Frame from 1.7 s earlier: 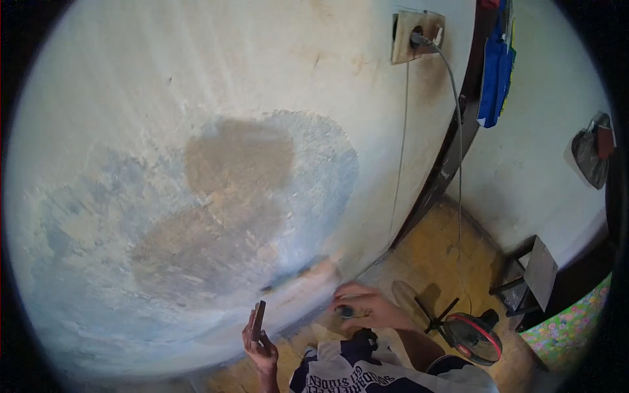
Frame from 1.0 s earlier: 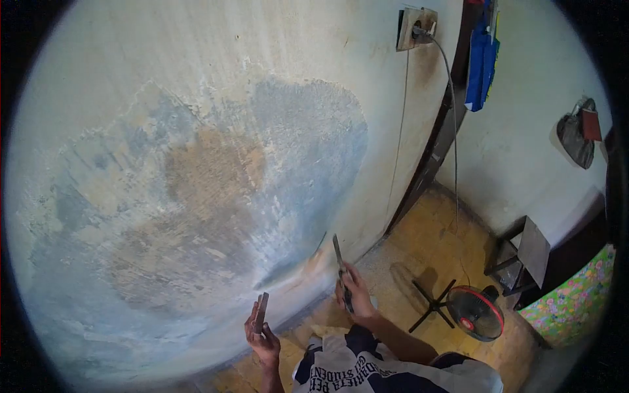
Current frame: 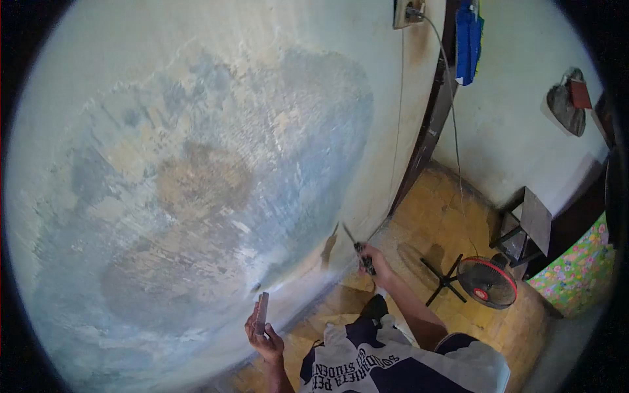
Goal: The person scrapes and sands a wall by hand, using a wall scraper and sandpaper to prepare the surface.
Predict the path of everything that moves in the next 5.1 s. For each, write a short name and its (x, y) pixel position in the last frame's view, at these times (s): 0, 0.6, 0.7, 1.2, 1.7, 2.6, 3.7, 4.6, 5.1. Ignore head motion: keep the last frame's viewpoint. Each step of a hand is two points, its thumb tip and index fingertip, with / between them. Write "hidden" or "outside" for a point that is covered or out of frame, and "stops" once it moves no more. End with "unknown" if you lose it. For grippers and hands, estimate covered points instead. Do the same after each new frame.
black-handled wall scraper: (359, 250) (362, 271) (355, 275) (350, 256) (348, 252) (354, 248) (365, 271) (377, 254) (352, 234)
folded sandpaper: (261, 312) (276, 313) (284, 315) (335, 328) (358, 331) (368, 330) (366, 327) (307, 288) (299, 286)
left hand: (266, 323)/(261, 312) (281, 320)/(274, 308) (290, 323)/(282, 312) (346, 333)/(342, 330) (369, 333)/(365, 332) (379, 333)/(374, 330) (379, 331)/(374, 329) (312, 298)/(312, 299) (300, 298)/(299, 295)
right hand: (362, 248)/(358, 246) (349, 279)/(356, 275) (347, 286)/(355, 276) (363, 287)/(365, 277) (362, 284)/(360, 280) (363, 279)/(358, 281) (374, 280)/(363, 274) (381, 250)/(369, 255) (354, 241)/(345, 249)

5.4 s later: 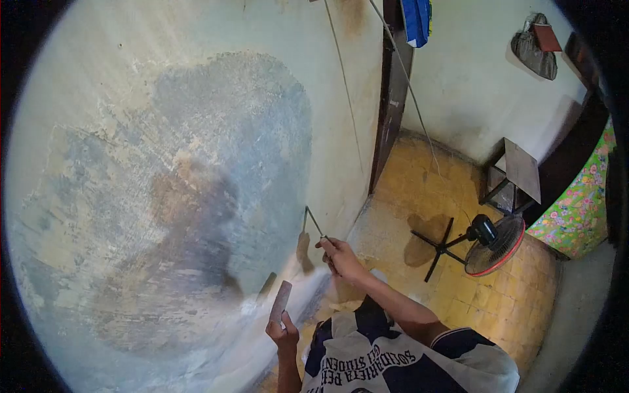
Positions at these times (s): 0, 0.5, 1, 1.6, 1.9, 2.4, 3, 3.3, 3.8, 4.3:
black-handled wall scraper: (322, 237) (324, 233) (325, 239) (347, 262) (331, 251) (328, 246) (348, 245) (369, 204) (317, 255) (307, 262)
folded sandpaper: (280, 302) (277, 303) (282, 304) (274, 312) (284, 307) (291, 314) (295, 301) (289, 299) (273, 309) (263, 318)
left hand: (285, 313)/(282, 310) (281, 312)/(280, 309) (287, 315)/(287, 315) (279, 324)/(280, 321) (290, 319)/(289, 315) (300, 323)/(294, 318) (305, 311)/(302, 306) (296, 308)/(294, 304) (280, 320)/(279, 318) (269, 327)/(270, 326)
right hand: (321, 244)/(318, 249) (328, 247)/(331, 235) (326, 251)/(331, 240) (350, 273)/(340, 261) (337, 283)/(329, 276) (353, 274)/(346, 275) (353, 255)/(341, 244) (379, 223)/(378, 208) (320, 269)/(317, 253) (311, 273)/(306, 258)

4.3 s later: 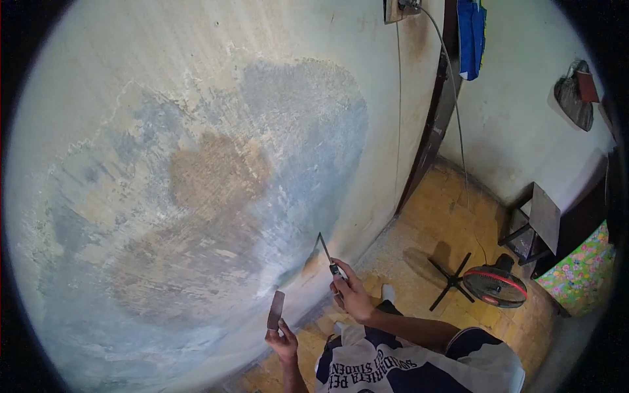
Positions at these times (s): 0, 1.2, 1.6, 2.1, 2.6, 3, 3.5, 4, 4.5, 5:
black-handled wall scraper: (333, 266) (383, 284) (397, 271) (391, 259) (382, 269) (347, 249) (353, 258) (353, 278) (409, 195) (368, 215)
folded sandpaper: (276, 310) (316, 231) (349, 235) (349, 250) (329, 281) (314, 300) (310, 307) (312, 303) (305, 302) (299, 305)
left hand: (279, 320)/(281, 319) (327, 252)/(327, 234) (352, 252)/(352, 235) (353, 264)/(353, 248) (331, 287)/(330, 274) (316, 306)/(313, 293) (315, 312)/(315, 314) (316, 311)/(317, 314) (310, 311)/(309, 313) (302, 317)/(300, 313)
right hand: (335, 277)/(332, 262) (385, 292)/(387, 285) (400, 278)/(400, 272) (395, 266)/(393, 258) (381, 280)/(377, 267) (354, 289)/(355, 272) (366, 297)/(365, 281) (358, 288)/(351, 276) (413, 222)/(419, 209) (375, 221)/(360, 214)

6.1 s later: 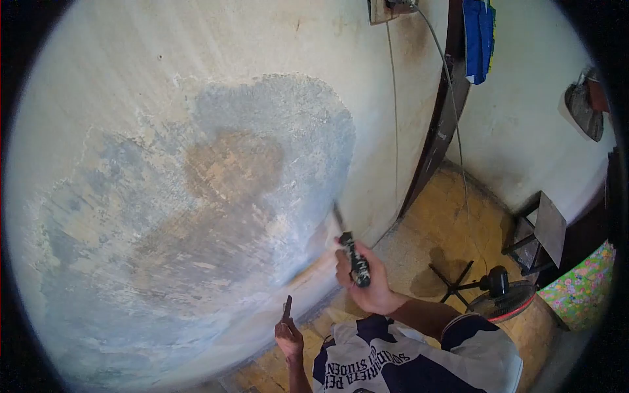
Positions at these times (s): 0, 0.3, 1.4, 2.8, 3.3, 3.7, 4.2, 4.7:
black-handled wall scraper: (349, 244) (348, 242) (358, 253) (352, 263) (401, 230) (374, 125) (366, 303) (336, 307)
folded sandpaper: (287, 309) (287, 309) (298, 314) (302, 302) (290, 296) (275, 310) (262, 320) (270, 324)
left hand: (290, 319)/(289, 322) (290, 318)/(290, 321) (303, 322)/(303, 323) (305, 313)/(305, 309) (292, 309)/(290, 304) (276, 322)/(276, 321) (264, 332)/(262, 328) (273, 334)/(271, 327)
right hand: (359, 238)/(340, 240) (347, 243)/(334, 242) (351, 284)/(350, 270) (358, 286)/(356, 265) (388, 262)/(405, 240) (380, 127)/(381, 123) (352, 313)/(356, 307) (327, 310)/(328, 301)

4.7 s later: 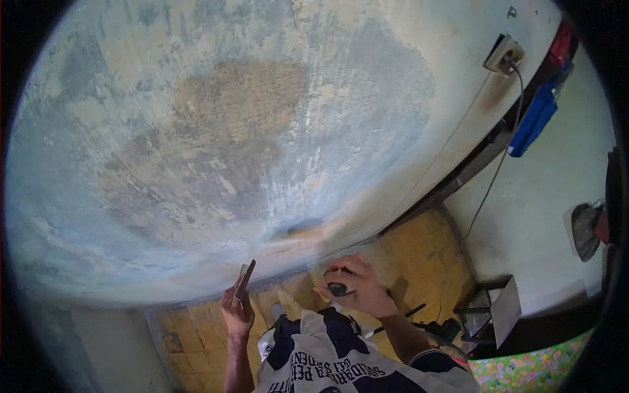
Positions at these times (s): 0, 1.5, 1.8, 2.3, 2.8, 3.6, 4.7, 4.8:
black-handled wall scraper: (335, 287) (342, 241) (345, 235) (337, 270) (362, 302) (354, 293) (345, 235) (340, 245)
folded sandpaper: (245, 279) (279, 278) (277, 279) (270, 270) (343, 213) hidden hidden hidden
left hand: (243, 292)/(245, 283) (280, 291)/(279, 282) (277, 292)/(276, 282) (272, 283)/(272, 271) (344, 239)/(351, 225) (270, 302)/(277, 290) (252, 306)/(262, 295) (251, 306)/(260, 295)
right hand: (324, 286)/(331, 278) (345, 294)/(348, 285) (340, 286)/(347, 275) (336, 279)/(343, 268) (353, 310)/(360, 299) (362, 287)/(352, 291) (336, 242)/(341, 245) (332, 253)/(337, 255)

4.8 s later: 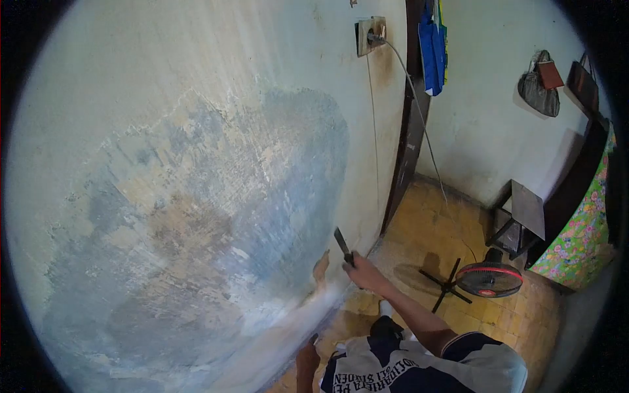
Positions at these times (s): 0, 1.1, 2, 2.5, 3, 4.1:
black-handled wall scraper: (347, 253) (395, 276) (386, 232) (364, 190) (346, 170) (368, 180)
folded sandpaper: hidden (362, 285) (343, 366) (331, 375) (344, 375) (328, 374)
left hand: (314, 350)/(316, 336) (363, 295)/(361, 281) (351, 368)/(340, 364) (335, 377)/(322, 371) (341, 371)/(327, 367) (342, 374)/(322, 370)
right hand: (345, 264)/(350, 263) (403, 276)/(400, 269) (402, 261)/(407, 233) (404, 274)/(379, 216) (363, 239)/(370, 199) (370, 232)/(382, 209)

